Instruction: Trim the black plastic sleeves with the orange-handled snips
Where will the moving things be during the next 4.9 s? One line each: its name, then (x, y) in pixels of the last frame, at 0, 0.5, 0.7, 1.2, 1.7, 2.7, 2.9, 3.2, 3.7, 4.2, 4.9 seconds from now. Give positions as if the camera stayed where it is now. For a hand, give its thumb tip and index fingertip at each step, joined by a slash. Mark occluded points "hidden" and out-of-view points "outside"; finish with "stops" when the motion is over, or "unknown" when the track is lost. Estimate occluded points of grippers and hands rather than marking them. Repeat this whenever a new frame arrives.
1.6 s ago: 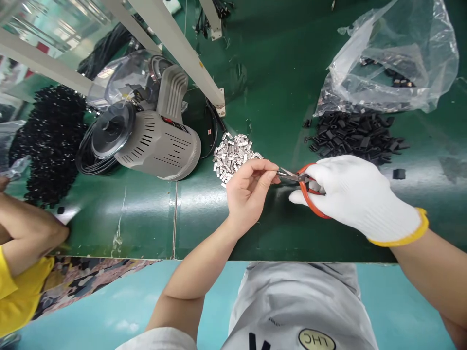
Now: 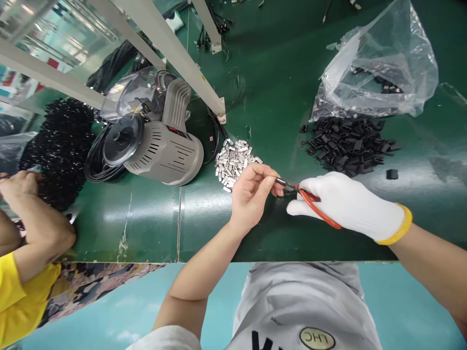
orange-handled snips: (305, 195) (306, 195) (303, 187) (307, 194) (304, 188) (314, 198) (320, 199) (319, 199) (307, 190) (309, 196) (303, 186)
small connector with black plastic sleeve: (279, 181) (279, 180) (282, 180) (285, 183) (286, 181) (289, 186) (289, 187) (287, 188) (285, 181) (289, 184) (282, 175)
left hand: (275, 177)/(274, 177) (276, 177)/(273, 176) (279, 178)/(275, 179) (282, 181)/(279, 181) (282, 180)/(281, 178) (283, 185)/(284, 184) (281, 187)/(284, 186) (277, 189)/(283, 186) (275, 182)/(280, 180) (278, 186)/(289, 186) (278, 172)/(281, 189)
right hand: (287, 208)/(320, 203) (287, 208)/(320, 207) (289, 202)/(319, 196) (291, 208)/(324, 202) (295, 200)/(323, 194) (298, 210)/(332, 211) (304, 218)/(333, 223) (309, 218)/(340, 221) (295, 201)/(326, 197) (297, 206)/(331, 207) (310, 184)/(325, 194)

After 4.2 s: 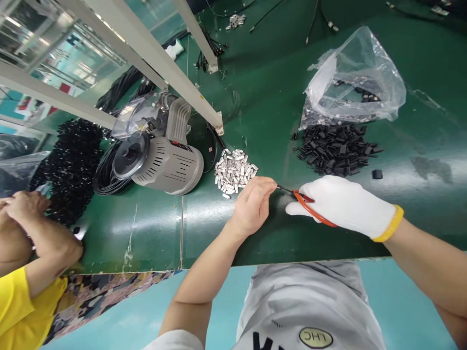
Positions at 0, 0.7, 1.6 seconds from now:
orange-handled snips: (300, 198) (294, 189) (291, 186)
small connector with black plastic sleeve: (279, 188) (273, 180) (261, 173)
left hand: (270, 190)/(278, 189) (269, 178)/(273, 193) (256, 173)/(267, 185)
right hand: (288, 208)/(321, 207) (299, 188)/(315, 195) (285, 196)/(307, 189)

